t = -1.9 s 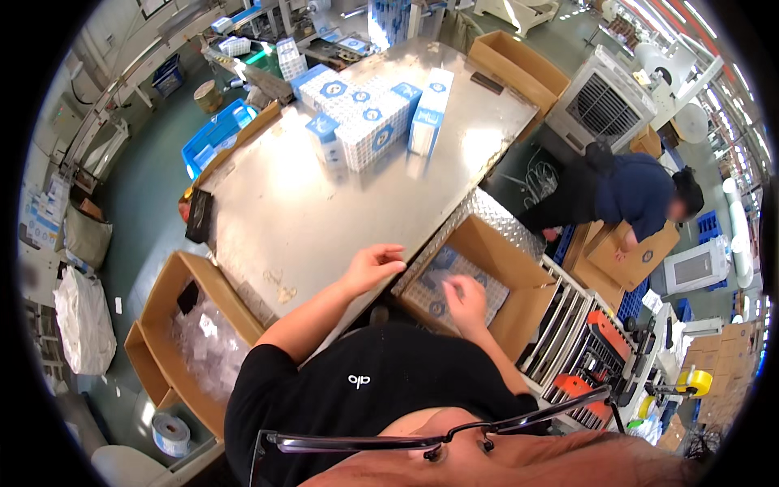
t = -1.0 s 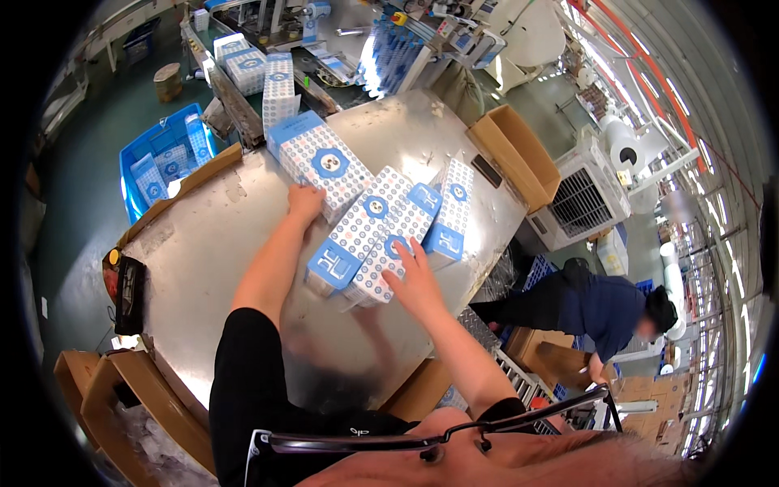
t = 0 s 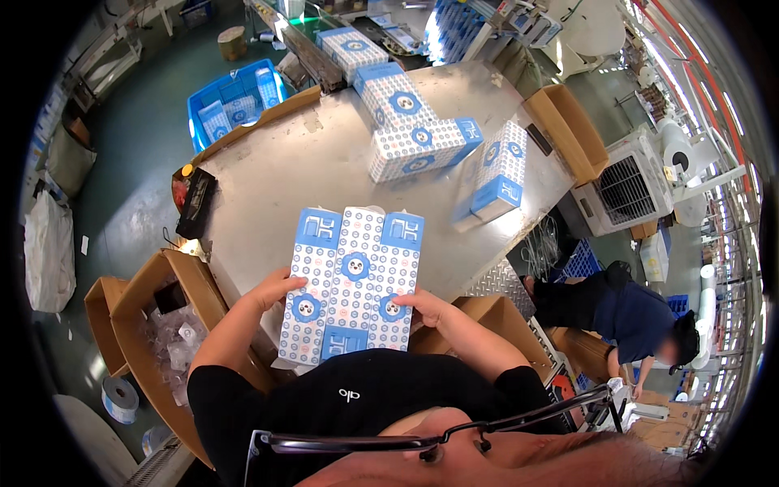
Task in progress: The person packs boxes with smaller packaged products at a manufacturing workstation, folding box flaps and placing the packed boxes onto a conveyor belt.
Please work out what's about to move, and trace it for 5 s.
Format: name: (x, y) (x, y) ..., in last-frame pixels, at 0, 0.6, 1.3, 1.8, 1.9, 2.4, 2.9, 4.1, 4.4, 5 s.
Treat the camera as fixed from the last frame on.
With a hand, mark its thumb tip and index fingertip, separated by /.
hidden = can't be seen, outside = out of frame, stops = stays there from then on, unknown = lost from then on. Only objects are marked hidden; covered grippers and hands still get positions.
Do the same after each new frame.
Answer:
brown cardboard carton: (487, 335) (487, 335) (487, 335) (487, 335) (487, 335) (487, 335) (487, 335) (511, 379) (565, 411) (598, 438)
blue and white tissue pack: (309, 286) (473, 386) (439, 371) (429, 363) (429, 363) (429, 363) (429, 363) hidden hidden hidden
blue and white tissue pack: (354, 280) (518, 391) (468, 361) (463, 355) (463, 355) (463, 355) (463, 355) hidden hidden hidden
blue and white tissue pack: (394, 280) (562, 379) (489, 346) (488, 341) (488, 341) (488, 341) (488, 341) hidden hidden hidden
blue and white tissue pack: (424, 149) (424, 149) (424, 149) (391, 206) (352, 215) (279, 242) stops
blue and white tissue pack: (396, 100) (396, 100) (396, 100) (396, 100) (396, 100) (422, 171) (384, 210) (322, 265) stops
left hand: (306, 282)/(308, 275) (435, 411)/(441, 388) (441, 278)/(445, 253) (371, 243)/(380, 207) (336, 261)/(336, 223) (415, 190)/(402, 211) (369, 207)/(362, 218) (433, 352)/(446, 326) (478, 383)/(483, 361) (551, 390)/(552, 381)
right hand: (393, 302)/(388, 283) (550, 421)/(561, 377) (451, 383)/(469, 351) (449, 382)/(466, 356) (450, 381)/(466, 355) (451, 382)/(467, 357) (452, 377)/(470, 355) (458, 387)/(479, 370) (498, 398)/(518, 387) (557, 411)/(567, 408)

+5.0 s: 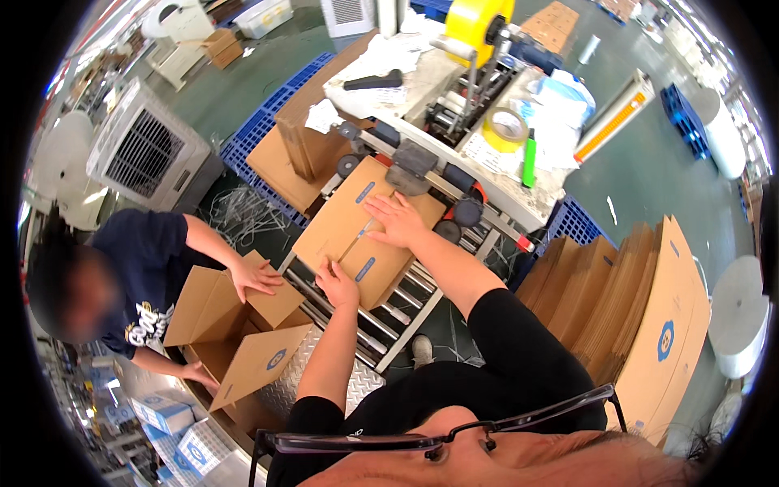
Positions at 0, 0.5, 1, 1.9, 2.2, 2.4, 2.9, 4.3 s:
brown cardboard carton: (368, 231) (656, 123) (656, 123) (656, 123) (656, 123) (656, 123) (656, 123) hidden
brown cardboard carton: (667, 335) (667, 335) (639, 460) (287, 486) (307, 467) (317, 450) (329, 417) (279, 444)
left hand: (334, 263)/(324, 259) (372, 348)/(369, 342) (347, 398)/(340, 372) (256, 465)/(232, 456) (259, 480)/(228, 465) (324, 483)/(293, 458) (330, 437)/(299, 429) outside
right hand: (370, 235)/(369, 205) (464, 386)/(481, 365) (571, 467)/(584, 463) (356, 484)/(356, 467) (319, 439)/(292, 424) (335, 431)/(310, 415) (383, 399)/(351, 392) (358, 448)/(347, 443)

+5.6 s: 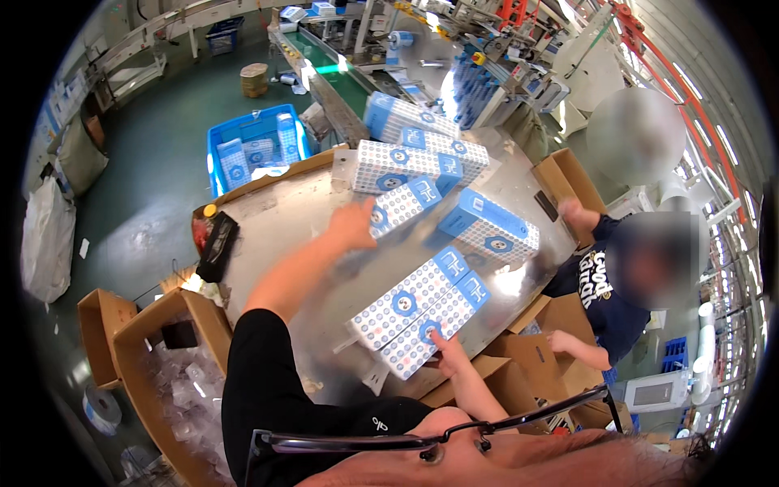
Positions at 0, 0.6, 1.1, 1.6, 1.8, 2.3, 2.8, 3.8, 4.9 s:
blue and white tissue pack: (408, 298) (372, 352) (491, 334) (479, 409) (467, 408) stops
blue and white tissue pack: (436, 326) (411, 354) (558, 339) (506, 405) (491, 381) hidden hidden (480, 400) (480, 400)
blue and white tissue pack: (402, 207) (328, 360) (421, 338) (454, 410) (445, 416) stops
blue and white tissue pack: hidden hidden hidden (421, 149) (421, 149) (421, 149) (421, 149) (421, 149) (426, 275)
small clear plastic packet: hidden hidden hidden hidden hidden hidden (256, 410) (437, 390) hidden
left hand: (375, 244)/(368, 203) (327, 344)/(327, 339) (427, 398)/(436, 364) (430, 378)/(426, 362) (385, 383)/(378, 369) (222, 399)/(206, 393) (269, 413)/(252, 405) (442, 402)/(444, 382) (406, 263)/(398, 268)
right hand: (431, 329)/(439, 320) (408, 377)/(406, 357) (500, 403)/(511, 372) (510, 412)/(516, 392) (493, 390)/(505, 376) (422, 198)/(431, 177) (428, 337)/(431, 316) (464, 417)/(473, 384) (476, 357)/(476, 350)

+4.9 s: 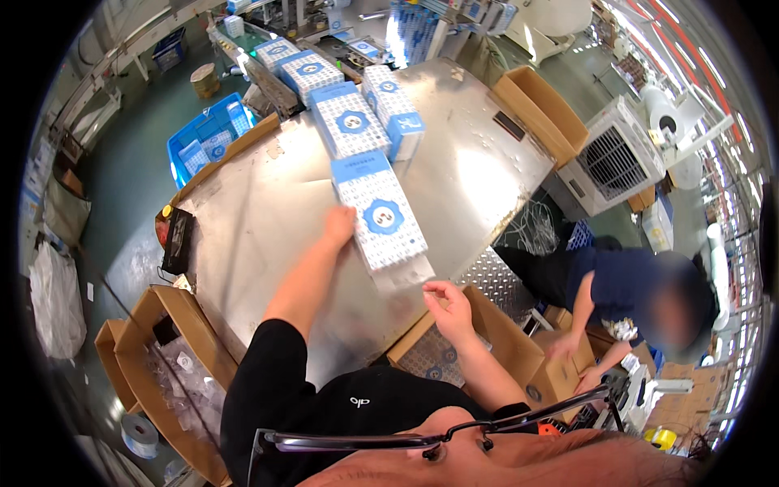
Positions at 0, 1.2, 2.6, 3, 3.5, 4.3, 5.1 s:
brown cardboard carton: (463, 347) (463, 347) (485, 383) (486, 370) (492, 370) (608, 416) outside
blue and white tissue pack: (380, 217) (264, 275) (453, 396) (448, 390) hidden hidden hidden
blue and white tissue pack: (349, 122) (287, 245) (470, 364) (463, 364) hidden hidden hidden
blue and white tissue pack: (312, 77) (359, 170) (493, 332) (482, 342) hidden hidden hidden
left hand: (354, 209)/(350, 216) (268, 271)/(269, 259) (420, 354)/(419, 331) (409, 382)/(428, 341) (424, 353)/(432, 310) (546, 395)/(553, 375) (461, 386)/(461, 377)
right hand: (428, 295)/(428, 287) (365, 199)/(380, 202) (484, 380)/(493, 343) (496, 375)/(507, 361) (472, 365)/(496, 350) (564, 400)/(576, 395) outside

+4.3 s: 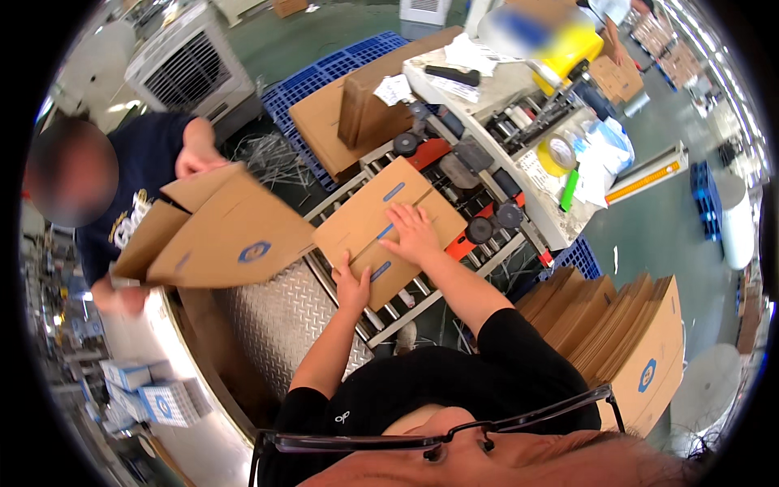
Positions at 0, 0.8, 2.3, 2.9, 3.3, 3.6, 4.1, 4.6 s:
brown cardboard carton: (389, 231) (675, 199) (675, 199) (675, 199) (675, 199) (675, 199) hidden hidden
brown cardboard carton: (648, 359) (648, 359) (290, 470) (333, 416) (296, 386) (301, 386) (263, 412) (272, 388)
blue and white tissue pack: (173, 403) (173, 403) (173, 403) (173, 403) (173, 403) (173, 403) (173, 403) (185, 437)
left hand: (368, 271)/(341, 254) (340, 357)/(334, 350) (238, 426)/(209, 408) (327, 411)/(316, 391) (269, 406)/(246, 391) (242, 416)/(249, 395) (245, 414)/(228, 409) (194, 451)/(174, 450)
right hand: (383, 243)/(389, 213) (527, 402)/(570, 398) (331, 416)/(302, 398) (354, 359)/(339, 339) (364, 321)/(372, 300) (398, 343)/(387, 320) (327, 418)/(315, 416) (301, 408)/(291, 392)

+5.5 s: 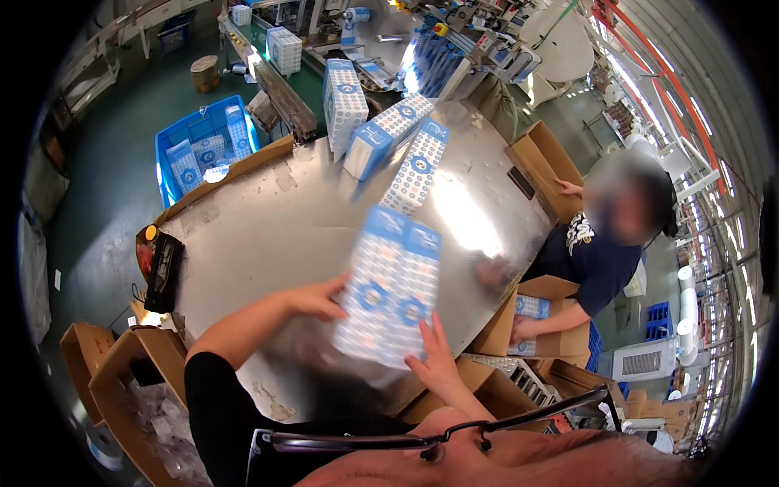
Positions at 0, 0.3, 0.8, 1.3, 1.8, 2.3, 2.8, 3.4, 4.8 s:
brown cardboard carton: (475, 392) (475, 392) (475, 392) (475, 392) (475, 392) (475, 392) (475, 392) (493, 411) (461, 414)
blue and white tissue pack: (371, 286) (401, 311) (391, 312) (348, 367) (494, 357) (481, 419) (464, 401) (454, 401) (454, 401)
blue and white tissue pack: (414, 295) (450, 282) (433, 315) (396, 372) (568, 372) (505, 405) (489, 389) (469, 397) (469, 397)
blue and white tissue pack: (344, 103) (344, 103) (358, 222) (300, 385) (431, 403) (465, 433) (443, 419) hidden hidden
left hand: (345, 313)/(356, 274) (392, 184)/(390, 157) (356, 300)/(356, 250) (302, 358)/(302, 346) (411, 432)/(416, 397) (416, 415)/(407, 391) (311, 425)/(299, 411) (223, 420)/(213, 413) (201, 453)/(184, 440)
right hand: (409, 357)/(423, 324) (413, 346)/(431, 318) (401, 344)/(417, 310) (392, 382)/(381, 370) (504, 426)/(518, 396) (504, 409)/(509, 392) (443, 423)/(454, 382) (450, 376)/(418, 371) (448, 445)/(454, 430)

